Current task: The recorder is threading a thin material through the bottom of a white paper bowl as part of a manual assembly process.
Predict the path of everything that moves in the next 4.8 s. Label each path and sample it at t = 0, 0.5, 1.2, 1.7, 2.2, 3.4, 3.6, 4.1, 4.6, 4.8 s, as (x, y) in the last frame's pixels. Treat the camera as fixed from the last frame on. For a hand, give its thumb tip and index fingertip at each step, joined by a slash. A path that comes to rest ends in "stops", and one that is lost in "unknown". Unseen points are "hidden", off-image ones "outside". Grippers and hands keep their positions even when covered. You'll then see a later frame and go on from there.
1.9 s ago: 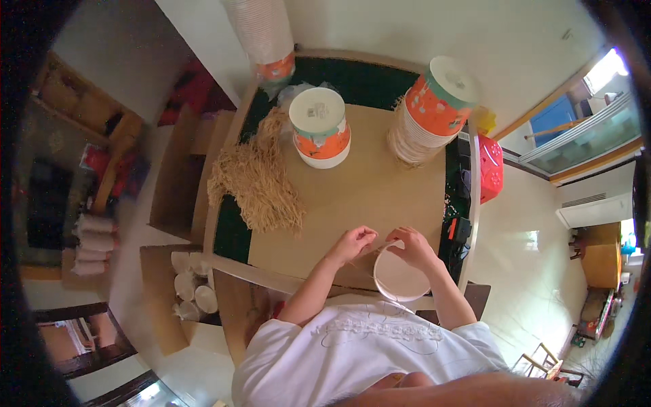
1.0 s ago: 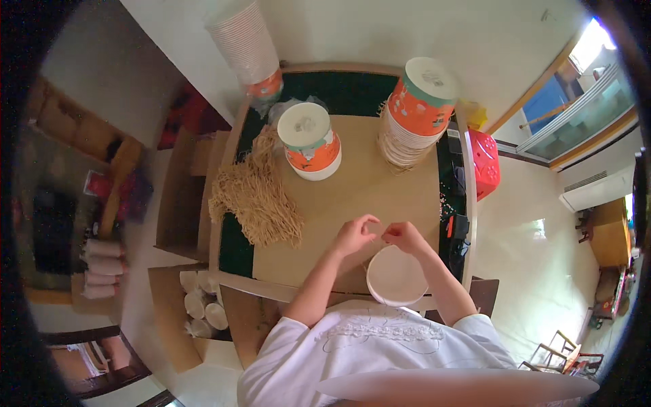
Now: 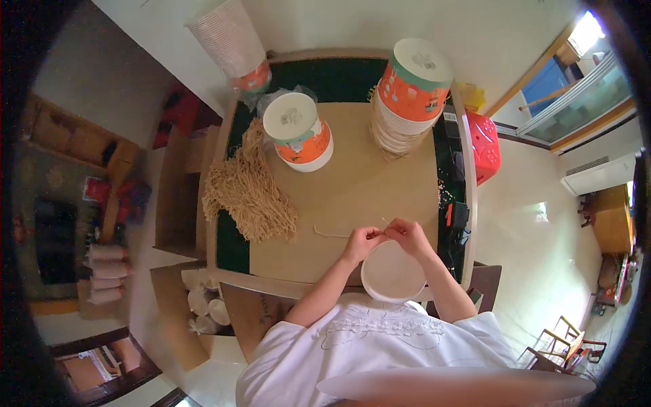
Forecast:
left hand: (385, 235)/(384, 236) (381, 231)/(380, 230) (377, 231)/(374, 231) (376, 230)/(373, 230) (376, 230)/(372, 231) (372, 250)/(364, 247) (368, 236)/(361, 238) (362, 244)/(359, 243) (372, 247)/(373, 243) (372, 245)/(368, 244)
right hand: (389, 232)/(389, 232) (398, 213)/(396, 218) (393, 218)/(397, 224) (386, 219)/(392, 226) (388, 217)/(390, 224) (383, 236)/(385, 236) stops

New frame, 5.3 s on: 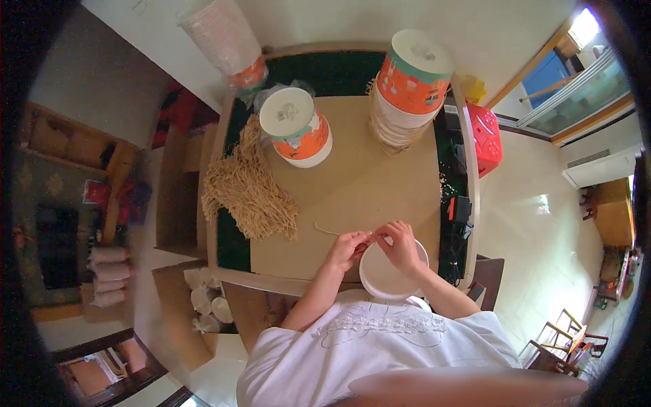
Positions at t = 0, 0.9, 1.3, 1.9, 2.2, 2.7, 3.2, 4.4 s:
left hand: (365, 233)/(370, 237) (363, 234)/(367, 234) (361, 233)/(365, 230) (368, 236)/(367, 231) (360, 234)/(362, 231) (368, 239)/(369, 238) (357, 231)/(359, 230) (359, 232)/(360, 232)
right hand: (378, 238)/(380, 236) (377, 241)/(375, 234) (375, 237)/(376, 236) (374, 236)/(376, 235) (375, 234)/(377, 233) (376, 234)/(378, 233) (363, 238)/(366, 232) (368, 237)/(374, 232)

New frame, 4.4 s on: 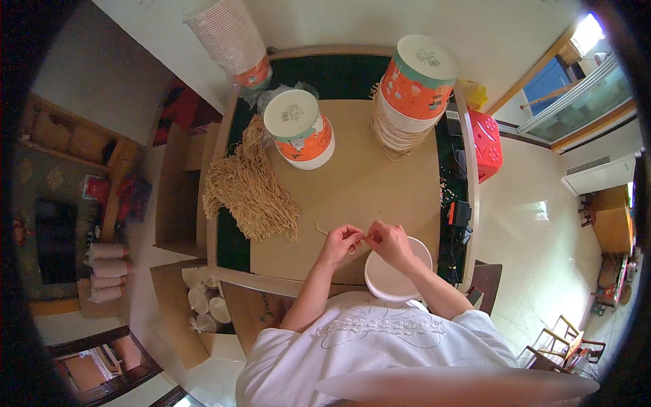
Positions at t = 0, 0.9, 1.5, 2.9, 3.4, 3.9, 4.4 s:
left hand: (360, 234)/(362, 234) (359, 233)/(361, 233) (364, 241)/(366, 239) (369, 224)/(368, 224) (378, 213)/(378, 214) (381, 207)/(381, 206) (380, 208)/(377, 209)
right hand: (369, 239)/(375, 234) (371, 240)/(375, 238) (373, 242)/(374, 240) (378, 232)/(379, 232) (383, 216)/(384, 222) (387, 210)/(387, 214) (389, 217)/(390, 220)

